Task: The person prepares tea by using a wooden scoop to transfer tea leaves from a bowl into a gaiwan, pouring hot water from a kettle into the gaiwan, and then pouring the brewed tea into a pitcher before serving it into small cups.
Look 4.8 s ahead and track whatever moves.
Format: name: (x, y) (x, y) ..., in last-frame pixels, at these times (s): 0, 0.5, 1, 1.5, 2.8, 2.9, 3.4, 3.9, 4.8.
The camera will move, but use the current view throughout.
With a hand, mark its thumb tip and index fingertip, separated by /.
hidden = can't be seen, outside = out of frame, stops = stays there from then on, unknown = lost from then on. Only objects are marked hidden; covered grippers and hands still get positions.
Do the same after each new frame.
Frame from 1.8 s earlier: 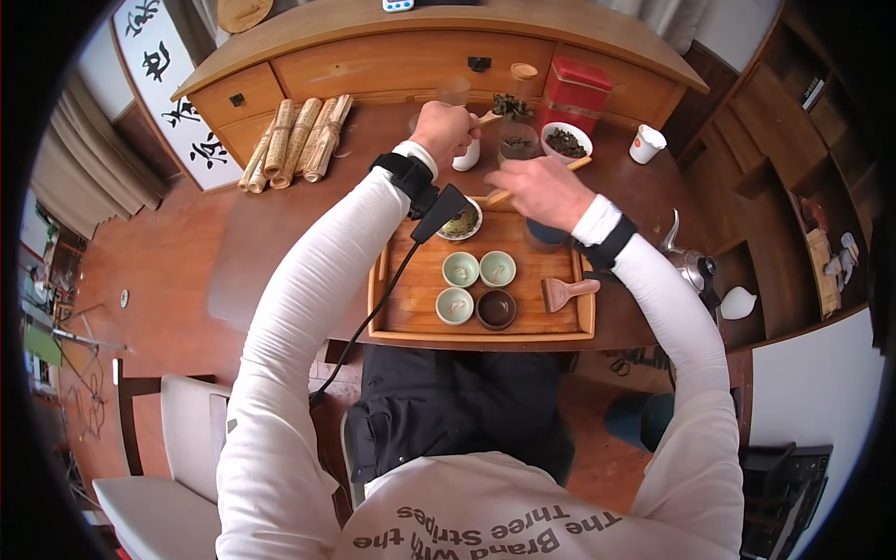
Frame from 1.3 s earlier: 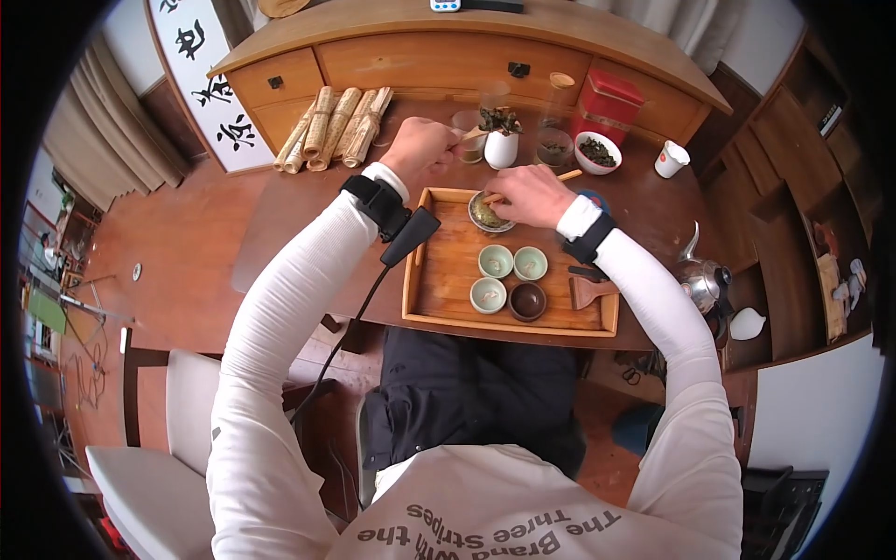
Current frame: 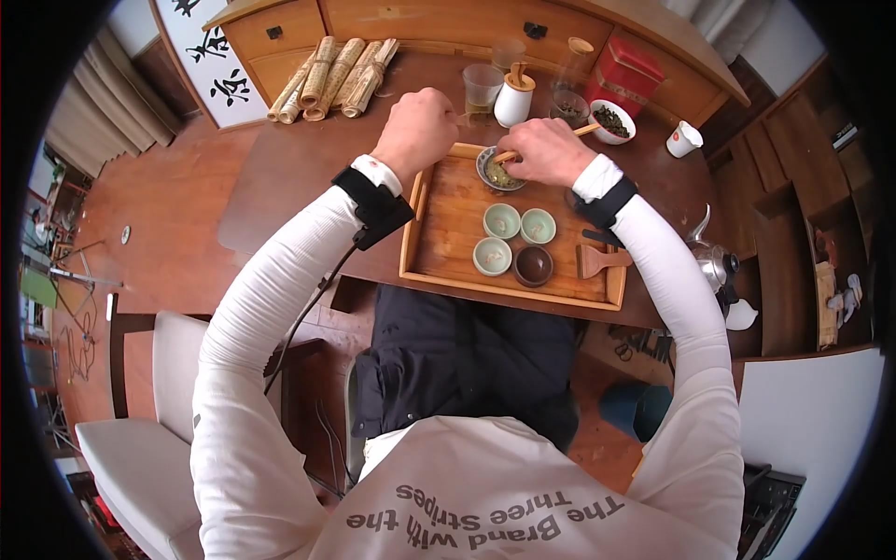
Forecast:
wooden tea scoop: (461, 120) (521, 95) hidden hidden (557, 106) (557, 105) hidden hidden (556, 105)
thin wooden tea stick: (549, 143) (583, 109) (613, 81) (608, 87) (601, 88) (603, 85) (606, 92) (601, 90) (610, 87)
left hand: (449, 119)/(449, 118) (505, 95)/(503, 92) (561, 80)/(552, 79) (566, 93)/(557, 86) (544, 93)/(543, 106) (544, 94)/(543, 107) (570, 96)/(556, 87) (564, 98)/(552, 104) (540, 95)/(544, 105)
right hand: (514, 163)/(513, 154) (558, 113)/(558, 116) (611, 52)/(603, 69) (603, 63)/(601, 77) (593, 66)/(592, 76) (596, 63)/(596, 73) (594, 72)/(598, 86) (594, 70)/(594, 80) (605, 67)/(604, 77)

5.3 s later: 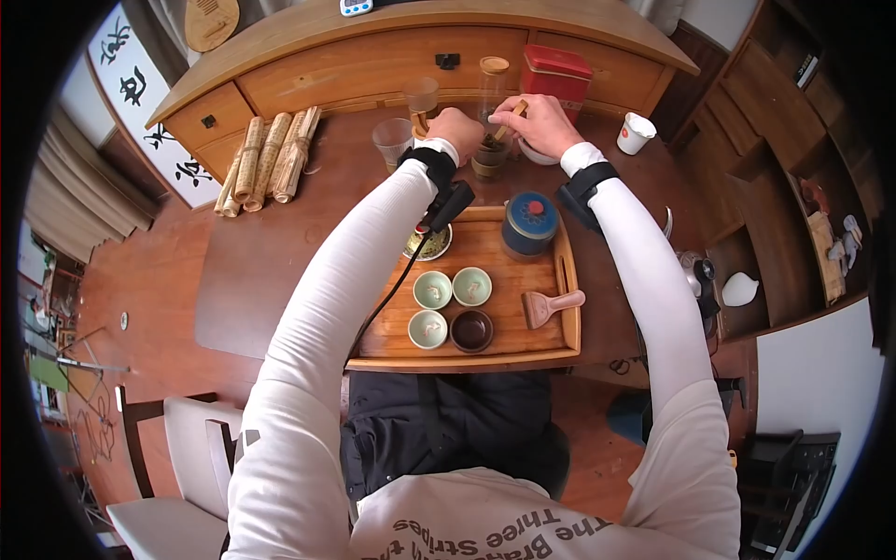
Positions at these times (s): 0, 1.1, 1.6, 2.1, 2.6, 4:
wooden tea scoop: hidden (476, 146) (449, 136) (362, 197) (393, 225) (405, 111)
thin wooden tea stick: (510, 120) (532, 98) (499, 152) (467, 205) (490, 170) (468, 89)
green-gold gaiwan lid with red knob: (430, 239) (430, 239) (430, 239) (417, 239) (439, 204) (424, 233)
left hand: (472, 137)/(467, 146) (461, 145)/(463, 151) (429, 138)/(431, 153) (340, 206)/(349, 215) (368, 243)/(380, 231) (388, 141)/(400, 137)
right hand: (493, 117)/(500, 116) (517, 87)/(521, 91) (525, 104)/(529, 113) (422, 236)/(428, 223) (445, 198)/(445, 185) (440, 37)/(449, 69)

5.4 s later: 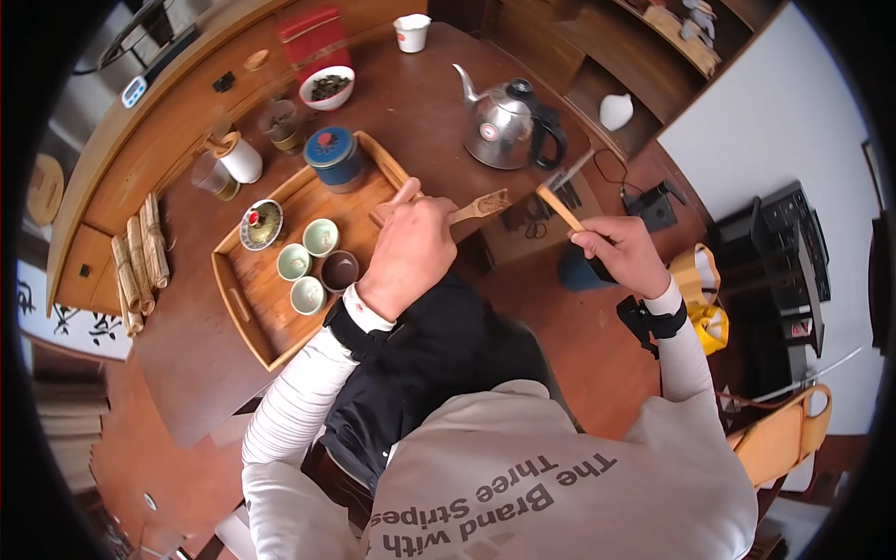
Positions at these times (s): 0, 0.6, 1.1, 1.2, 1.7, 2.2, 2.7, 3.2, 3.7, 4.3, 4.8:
wooden tea scoop: (476, 209) (543, 264) (541, 271) (554, 278) (353, 108) (208, 87) (223, 141) hidden hidden hidden hidden
thin wooden tea stick: (563, 211) (612, 250) (591, 274) (592, 278) (378, 113) (214, 81) (225, 127) hidden hidden hidden hidden
left hand: (441, 222)/(452, 216) (509, 271)/(521, 267) (512, 279)/(521, 274) (517, 282)/(526, 279) (346, 177)/(355, 177) (215, 289)/(197, 278) (241, 312)/(214, 296) (240, 310)/(215, 296) (238, 312)/(217, 299) (241, 308)/(219, 296) (240, 307)/(223, 293)
right hand: (578, 238)/(576, 236) (621, 270)/(619, 271) (609, 293)/(607, 294) (605, 292)/(603, 292) (362, 138)/(362, 144) (202, 102)/(214, 97) (225, 136)/(226, 127) (241, 226)/(237, 213) (242, 216)/(242, 208) (246, 233)/(244, 220) (568, 120)/(573, 107)

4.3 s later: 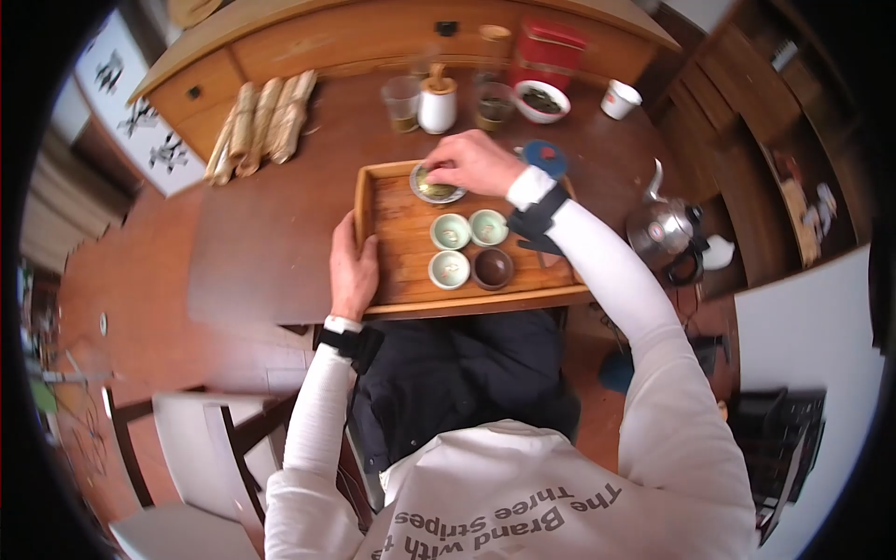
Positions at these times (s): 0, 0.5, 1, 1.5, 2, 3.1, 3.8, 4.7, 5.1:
green-gold gaiwan lid with red knob: (437, 181) (438, 177) (438, 177) (441, 176) (426, 167) (384, 252) stops
steel gooseneck kettle: (664, 234) (664, 234) (665, 226) (662, 211) (571, 170) (512, 134) (511, 127) (499, 113) (495, 119)
left hand: (369, 237)/(353, 211) (371, 236)/(358, 211) (375, 225)/(353, 196) (447, 176)/(432, 159) (418, 164)/(406, 153) (379, 256)/(366, 245) stops
right hand: (432, 178)/(432, 164) (713, 259)/(719, 250) (704, 240)/(695, 255) (748, 214)/(721, 227) (640, 113)/(638, 142) (481, 90)/(531, 89) (472, 83)/(532, 78) (451, 93)/(516, 68) (453, 102)/(507, 77)

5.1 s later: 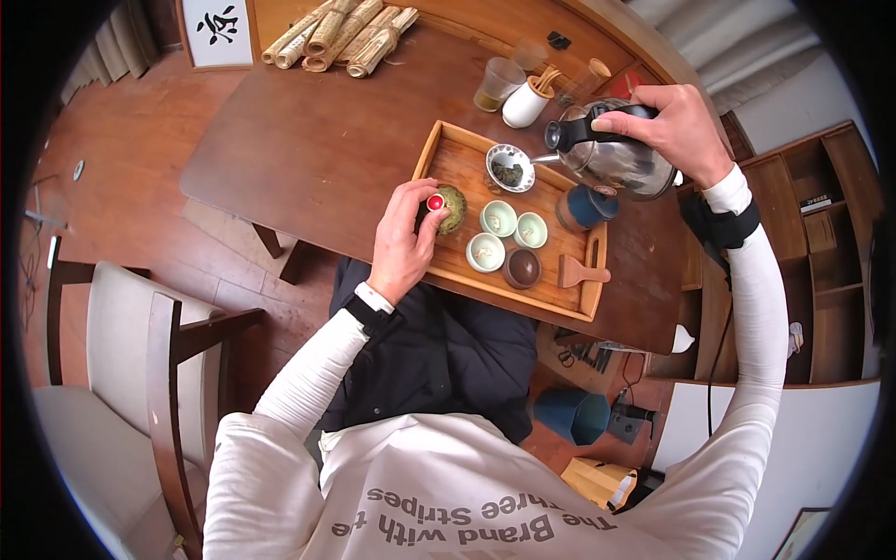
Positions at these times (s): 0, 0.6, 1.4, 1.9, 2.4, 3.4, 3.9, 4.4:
green-gold gaiwan lid with red knob: (442, 209) (517, 150) (514, 169) stops
steel gooseneck kettle: (617, 150) (682, 193) (673, 297) (665, 296) stops
left hand: (441, 211)/(434, 192) (523, 144)/(514, 131) (525, 173)/(519, 150) (524, 188)/(519, 143) (525, 198)/(522, 151) (528, 186)/(510, 121) (425, 203)/(434, 180) (411, 221)/(432, 200)
right hand: (603, 118)/(647, 126) (747, 184)/(733, 206) (705, 324)/(686, 330) (688, 343)/(676, 332) (643, 319)/(630, 322) (624, 305)/(611, 315) (618, 272)/(623, 277) (515, 167)/(528, 159)

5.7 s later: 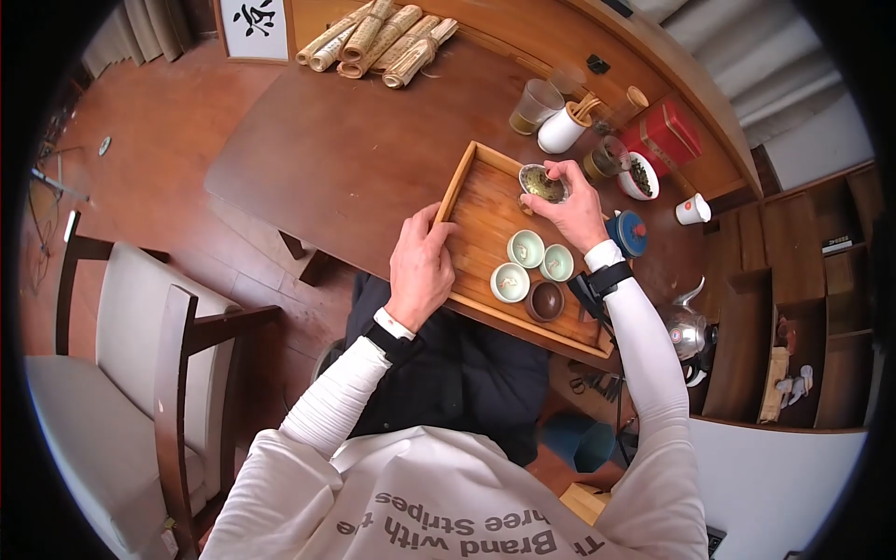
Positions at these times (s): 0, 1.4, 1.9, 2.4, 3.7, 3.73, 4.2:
green-gold gaiwan lid with red knob: (545, 183) hidden (549, 179) (550, 194) (549, 194) (552, 192) (467, 208)
steel gooseneck kettle: (685, 335) (685, 335) (685, 335) (685, 335) (711, 339) (712, 336) (670, 273)
left hand: (436, 244)/(454, 229) (440, 249)/(446, 236) (438, 247)/(448, 239) (440, 243)/(452, 240) (564, 191)/(556, 175) (568, 188)/(559, 173) (471, 226)/(463, 207)
right hand: (525, 198)/(554, 179) (571, 213)/(561, 199) (527, 201)/(552, 176) (548, 225)/(574, 197) (737, 374)/(724, 377) (741, 370)/(728, 374) (727, 272)/(719, 264)

